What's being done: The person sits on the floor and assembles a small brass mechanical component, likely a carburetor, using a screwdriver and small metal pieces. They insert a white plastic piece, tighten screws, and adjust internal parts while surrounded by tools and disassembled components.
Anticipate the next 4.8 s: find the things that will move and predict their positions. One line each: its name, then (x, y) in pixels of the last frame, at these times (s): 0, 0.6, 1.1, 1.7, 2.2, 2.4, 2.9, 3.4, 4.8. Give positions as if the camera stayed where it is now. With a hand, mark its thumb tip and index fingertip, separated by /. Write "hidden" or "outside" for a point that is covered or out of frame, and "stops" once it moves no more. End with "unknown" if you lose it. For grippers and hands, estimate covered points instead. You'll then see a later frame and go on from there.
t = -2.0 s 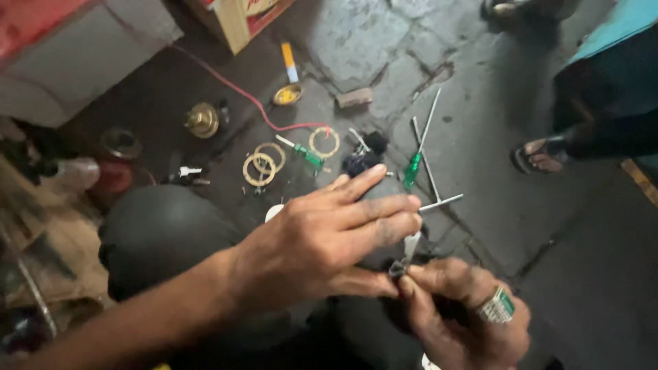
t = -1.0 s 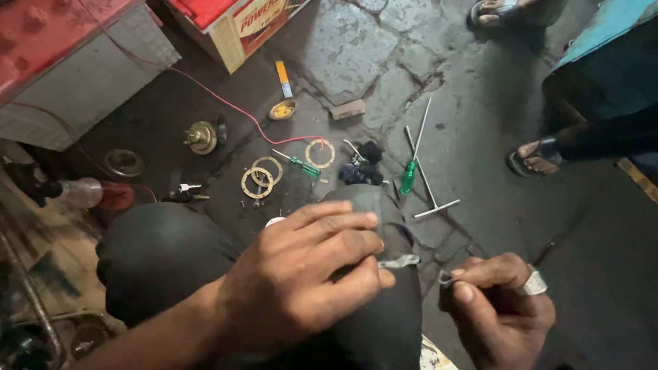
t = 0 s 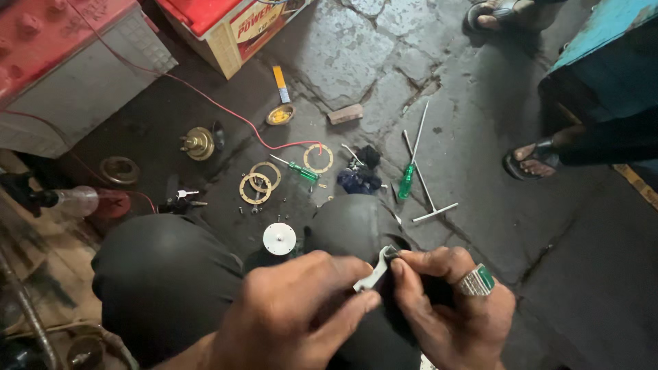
small silver contact strip with eyelet: (374, 271) (385, 256) (382, 260) (387, 266) (385, 264) (384, 259) (381, 258) hidden hidden
small dark piece of sandpaper: (392, 254) (392, 254) (389, 259) (396, 266) (394, 266) (408, 255) (392, 256) hidden hidden
left hand: (374, 297)/(366, 269) (378, 269)/(358, 288) (377, 267)/(357, 284) (382, 274)/(358, 293) (377, 267)/(357, 285) (374, 269)/(352, 288) (372, 270)/(350, 287) (366, 269)/(345, 288) (369, 279)/(366, 277)
right hand: (400, 265)/(415, 266) (399, 264)/(413, 262) (396, 264)/(402, 259) (402, 267)/(409, 269) (398, 261)/(408, 258) (422, 272)/(428, 263) (413, 272)/(403, 249) (391, 302)/(388, 257) (398, 291)/(389, 253)

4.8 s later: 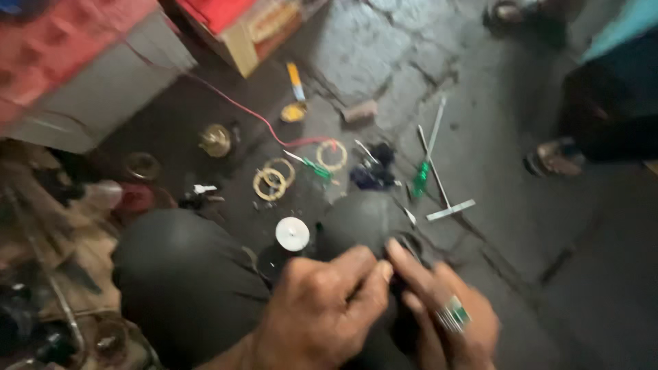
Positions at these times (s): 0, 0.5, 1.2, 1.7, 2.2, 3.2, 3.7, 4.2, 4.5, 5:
small silver contact strip with eyelet: hidden (390, 273) hidden hidden (381, 263) (376, 273) (377, 273) (269, 213) (272, 215) (305, 238)
small dark piece of sandpaper: hidden hidden hidden hidden (428, 268) (394, 275) (393, 275) (498, 167) (415, 204) (425, 200)
left hand: (378, 286)/(375, 285) (381, 284)/(363, 298) (372, 290)/(359, 295) (372, 284)/(346, 303) (366, 281)/(344, 301) (361, 295)/(380, 292) (359, 293)/(378, 293) (233, 233)/(256, 216) (255, 224)/(250, 220) (294, 232)/(292, 232)
right hand: (410, 297)/(400, 258) (392, 297)/(386, 260) (402, 309)/(398, 272) (406, 306)/(401, 269) (449, 305)/(435, 278) (390, 303)/(395, 276) (398, 292)/(393, 275) (495, 173)/(489, 158) (415, 197)/(412, 189) (363, 239)/(345, 232)

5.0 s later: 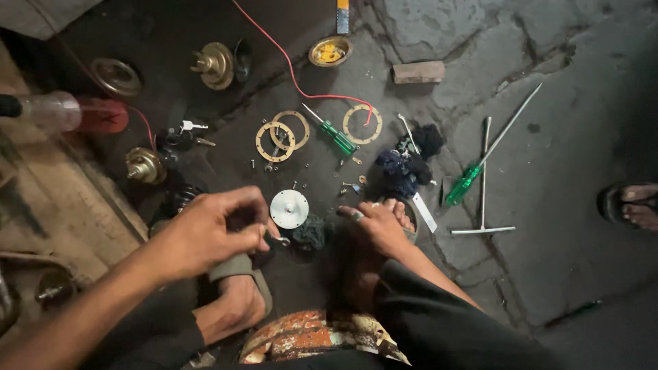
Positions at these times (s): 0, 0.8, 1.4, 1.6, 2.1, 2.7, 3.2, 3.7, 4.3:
small silver contact strip with eyelet: (280, 241) (331, 249) hidden hidden hidden hidden hidden hidden hidden
round brass housing with yellow interior: (330, 51) (330, 51) (330, 51) (330, 51) (330, 51) (330, 51) (330, 51) (337, 39) (328, 91)
left hand: (266, 231)/(266, 226) (326, 247)/(324, 245) (276, 173)/(267, 191) (269, 134)/(268, 138) (217, 108)/(224, 119) (230, 94)/(237, 97) (299, 65)/(306, 69) (333, 40)/(325, 34) (320, 91)/(319, 79)
right hand: (359, 218)/(340, 203) (344, 253)/(337, 243) (366, 206)/(366, 195) (367, 207)/(369, 197) (369, 205)/(380, 193) (375, 188)/(376, 178) (372, 205)/(372, 196) (376, 197)/(376, 189) (376, 207)/(375, 198)

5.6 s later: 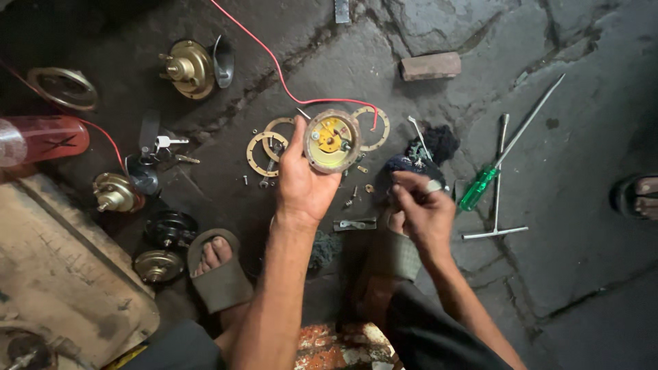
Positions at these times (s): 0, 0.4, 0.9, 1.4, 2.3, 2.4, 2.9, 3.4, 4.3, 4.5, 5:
small silver contact strip with eyelet: hidden (391, 148) (377, 149) (374, 145) (381, 147) (381, 146) (385, 145) (383, 148) (387, 146) stops
round brass housing with yellow interior: (332, 141) (358, 154) (369, 161) (371, 160) (375, 161) (376, 162) (381, 161) stops
left hand: (296, 119)/(328, 111) (329, 126)/(363, 123) (345, 134)/(372, 135) (346, 132)/(374, 134) (351, 131)/(378, 132) (350, 131)/(378, 130) (351, 133)/(378, 130) (353, 136)/(380, 132) (356, 136)/(386, 130) (355, 132)/(393, 128) (353, 130)/(396, 128)
right hand: (398, 187)/(399, 173) (397, 158)/(407, 154) (376, 159)/(388, 153) (374, 163)/(380, 149) (379, 163)/(385, 154) (380, 164)/(388, 155) (388, 162)/(391, 147) stops

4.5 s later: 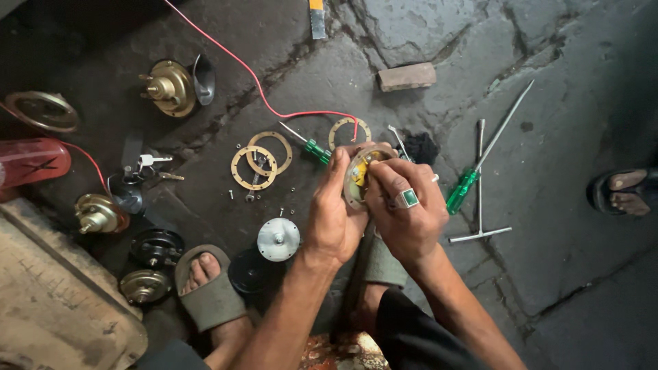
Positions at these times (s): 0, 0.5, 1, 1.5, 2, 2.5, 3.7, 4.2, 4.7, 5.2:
small silver contact strip with eyelet: (368, 160) (369, 160) hidden hidden hidden (382, 183) (289, 154) (308, 156) (317, 160) (339, 180)
round brass housing with yellow interior: (369, 175) (368, 175) (375, 176) (379, 180) (378, 185) (385, 196) (288, 166) (305, 169) (318, 177) (333, 189)
small tan washer: hidden hidden hidden hidden hidden hidden (352, 194) (351, 196) (379, 175) (340, 165)
left hand: (336, 148)/(374, 143) (333, 148)/(376, 143) (337, 153)/(380, 150) (339, 156)/(385, 149) (367, 164)/(387, 156) (369, 174)/(383, 157) (274, 146)/(291, 131) (292, 148)/(309, 136) (278, 140)/(318, 141) (316, 156)/(344, 163)
right hand: (370, 177)/(375, 163) (370, 178)/(376, 161) (373, 179)/(381, 163) (379, 181)/(385, 168) (377, 182)/(380, 173) (434, 198)/(439, 188) (366, 197)/(363, 188) (359, 207)/(354, 196) (388, 187)/(387, 172) (359, 176)/(365, 175)

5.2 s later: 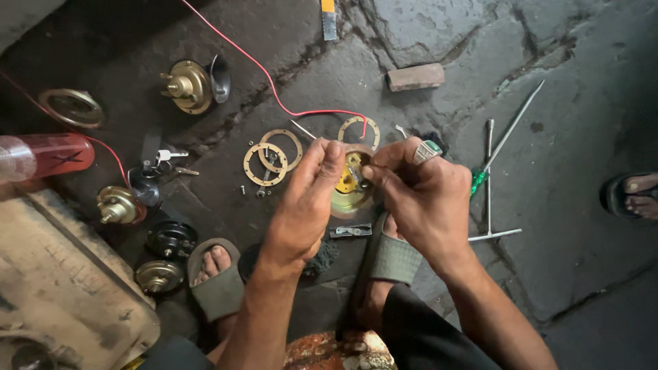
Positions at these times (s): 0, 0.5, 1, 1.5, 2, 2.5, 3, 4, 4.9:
round brass housing with yellow interior: (347, 181) (349, 186) (353, 189) (353, 193) (345, 189) (339, 185) (337, 184) (346, 189) (326, 220)
left hand: (332, 149)/(359, 157) (352, 163)/(359, 162) (349, 163)/(359, 165) (352, 167)/(363, 165) (345, 159)/(353, 164) (337, 158)/(343, 161) (335, 159)/(343, 156) (347, 166)/(354, 162) (343, 208)/(329, 187)
right hand: (373, 171)/(378, 169) (362, 171)/(368, 169) (382, 206)/(383, 185) (381, 201)/(375, 184) (384, 203)/(382, 189) (362, 242)/(353, 232) (357, 244)/(351, 231) (367, 223)/(365, 213) (398, 183)/(389, 179)

